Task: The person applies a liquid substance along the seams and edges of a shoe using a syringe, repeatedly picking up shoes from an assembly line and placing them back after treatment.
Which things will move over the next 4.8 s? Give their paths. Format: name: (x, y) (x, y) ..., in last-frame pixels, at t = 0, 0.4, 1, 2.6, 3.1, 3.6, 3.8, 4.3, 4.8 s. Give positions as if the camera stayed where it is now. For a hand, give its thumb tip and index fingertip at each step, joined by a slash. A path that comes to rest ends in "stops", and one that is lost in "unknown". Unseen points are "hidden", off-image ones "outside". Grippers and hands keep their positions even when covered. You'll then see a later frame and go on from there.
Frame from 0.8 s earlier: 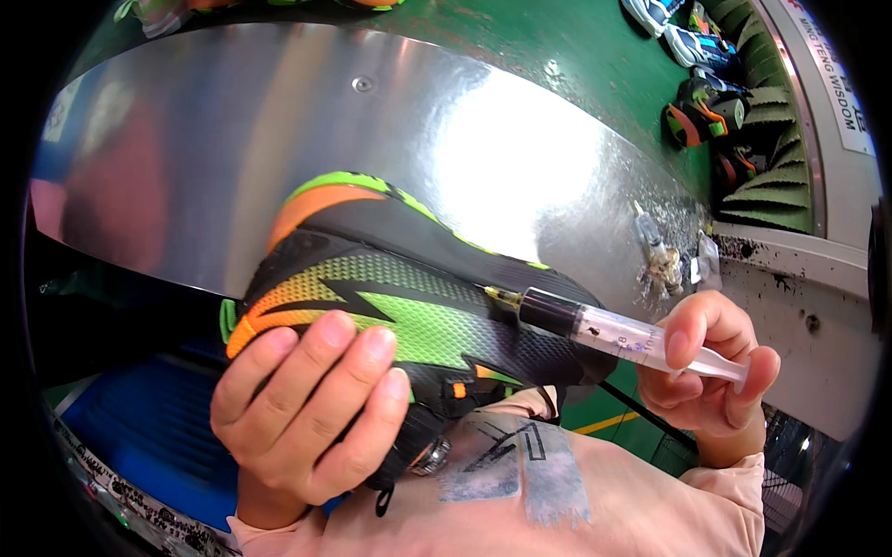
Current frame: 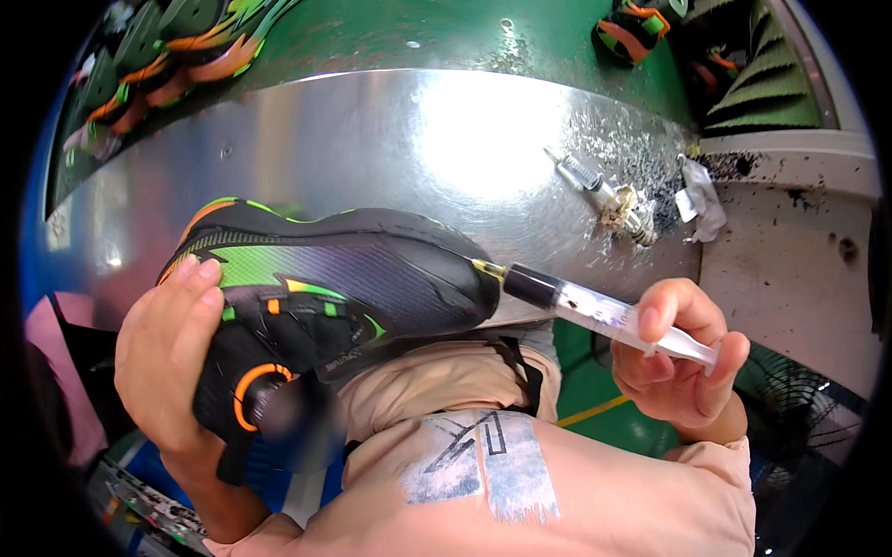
black, green and orange sneaker: (328, 299) (314, 281) (328, 285) (286, 244) (325, 274) (336, 272) (333, 272) (332, 276) (339, 309)
slim syringe with black liquid: (596, 312) (641, 288) (594, 274) (672, 197) stops
clear syringe with taped grip: (608, 198) (608, 198) (608, 198) (608, 198) (643, 245) (520, 231) (478, 222) (467, 252) (563, 358)
left hand: (267, 352)/(209, 283) (250, 359)/(187, 220) (287, 394)/(182, 283) (191, 283)/(256, 207) (360, 374)/(367, 342) (392, 384)/(406, 368) (405, 392)/(420, 375) (438, 434)/(433, 402) (367, 431)/(383, 419)
right hand: (770, 346)/(612, 325) (681, 289)/(548, 280) (633, 338)/(518, 292) (566, 235)/(560, 188) (616, 335)/(636, 240) (806, 271)/(534, 200) (777, 212)/(449, 187) (814, 278)/(462, 240) (776, 390)/(561, 359)

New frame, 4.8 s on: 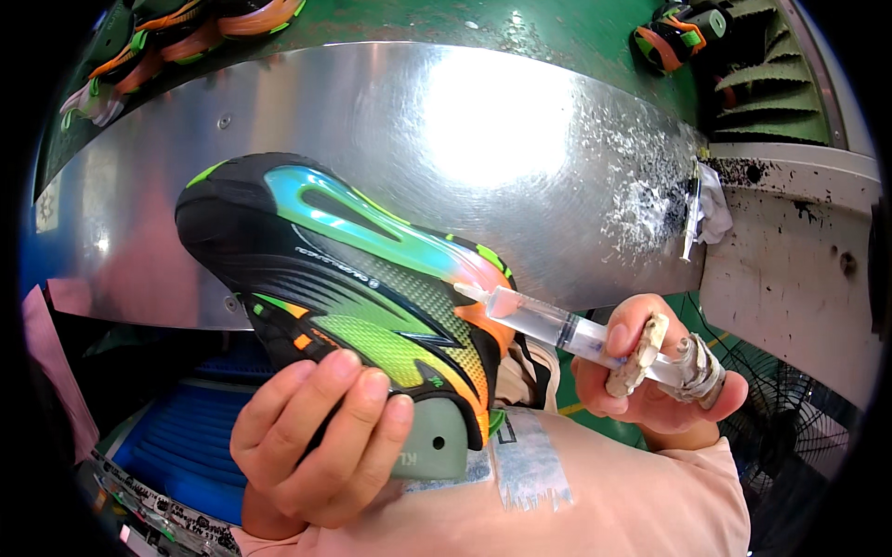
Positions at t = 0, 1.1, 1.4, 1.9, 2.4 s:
black, green and orange sneaker: (355, 285) (417, 260) (414, 259) (402, 261) (400, 251)
clear syringe with taped grip: (592, 341) (666, 279) (665, 279) (671, 319) (576, 354)
left hand: (381, 418)/(401, 404) (463, 407)/(481, 379) (480, 401)/(500, 385) (467, 426)/(490, 404) (488, 403)/(502, 377)

